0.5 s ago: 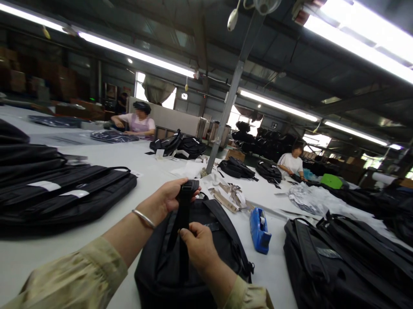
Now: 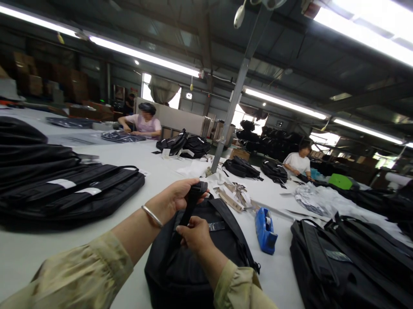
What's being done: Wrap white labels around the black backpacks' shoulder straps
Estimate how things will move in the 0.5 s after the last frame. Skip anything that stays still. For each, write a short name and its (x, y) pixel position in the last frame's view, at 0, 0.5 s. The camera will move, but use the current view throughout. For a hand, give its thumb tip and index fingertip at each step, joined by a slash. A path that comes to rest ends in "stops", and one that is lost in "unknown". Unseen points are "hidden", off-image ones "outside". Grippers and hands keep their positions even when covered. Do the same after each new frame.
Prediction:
left hand: (201, 182)/(206, 185) (182, 221)/(180, 226)
right hand: (177, 228)/(181, 226) (187, 231)/(187, 227)

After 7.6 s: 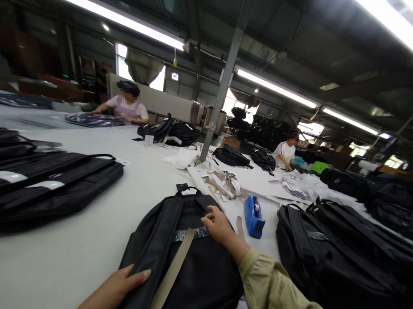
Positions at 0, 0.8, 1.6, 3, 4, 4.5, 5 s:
black backpack: (184, 257) (179, 274) (181, 269) (187, 272) (185, 260) (184, 260) (180, 259)
white paper label strip with brown back: (174, 268) (170, 266) (197, 249) (175, 292) (170, 292) (168, 283) (174, 276)
right hand: (202, 223)/(204, 211) (175, 259)/(179, 259) (204, 240)/(209, 246) (158, 273)/(161, 277) (158, 261)/(163, 243) (159, 260)/(165, 242) (179, 280)/(183, 277)

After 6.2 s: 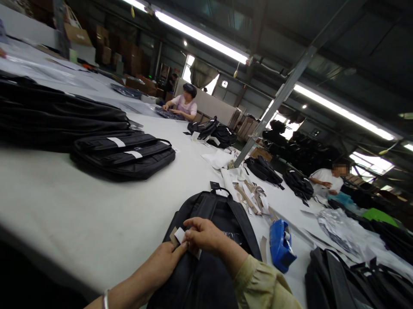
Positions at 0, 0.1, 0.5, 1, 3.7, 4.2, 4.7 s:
white paper label strip with brown back: (183, 237) (185, 239) (183, 238) (181, 244) hidden (184, 248) (186, 252)
piece of clear tape: hidden hidden hidden hidden hidden (248, 239) (190, 250)
right hand: (185, 236)/(183, 225) (189, 234)/(185, 224) (186, 240)/(183, 237) (181, 244)/(170, 231) unknown

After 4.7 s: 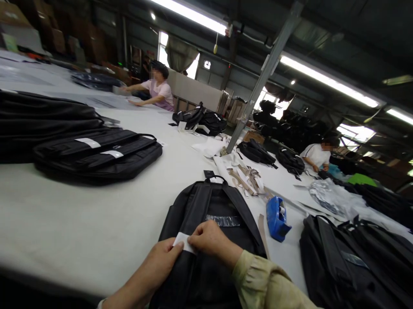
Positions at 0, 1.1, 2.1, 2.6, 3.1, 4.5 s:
black backpack: (212, 240) (212, 243) (214, 246) (209, 238) (209, 241) (201, 228)
white paper label strip with brown back: (185, 242) (188, 241) (189, 241) (162, 208) stops
left hand: (186, 241)/(190, 247) (186, 241)/(188, 245) (176, 232)/(174, 241) unknown
right hand: (193, 241)/(192, 247) (198, 249)/(205, 258) (225, 231)/(222, 233) (257, 236)/(258, 235) (257, 209)/(253, 211) (239, 196)/(233, 202)

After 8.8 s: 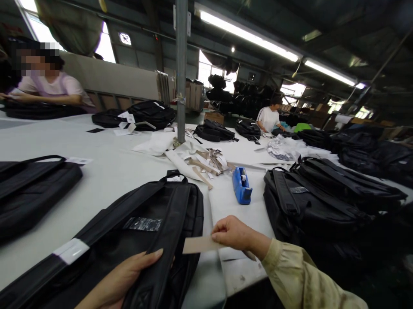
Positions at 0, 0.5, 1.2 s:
black backpack: (136, 246) (133, 249) (129, 261)
white paper label strip with brown back: (210, 245) (202, 271) (185, 261)
left hand: (167, 255)/(167, 260) (169, 247)/(169, 251) (166, 254)/(166, 257)
right hand: (216, 236)/(212, 239) (173, 250)/(171, 255) (180, 259)/(182, 257)

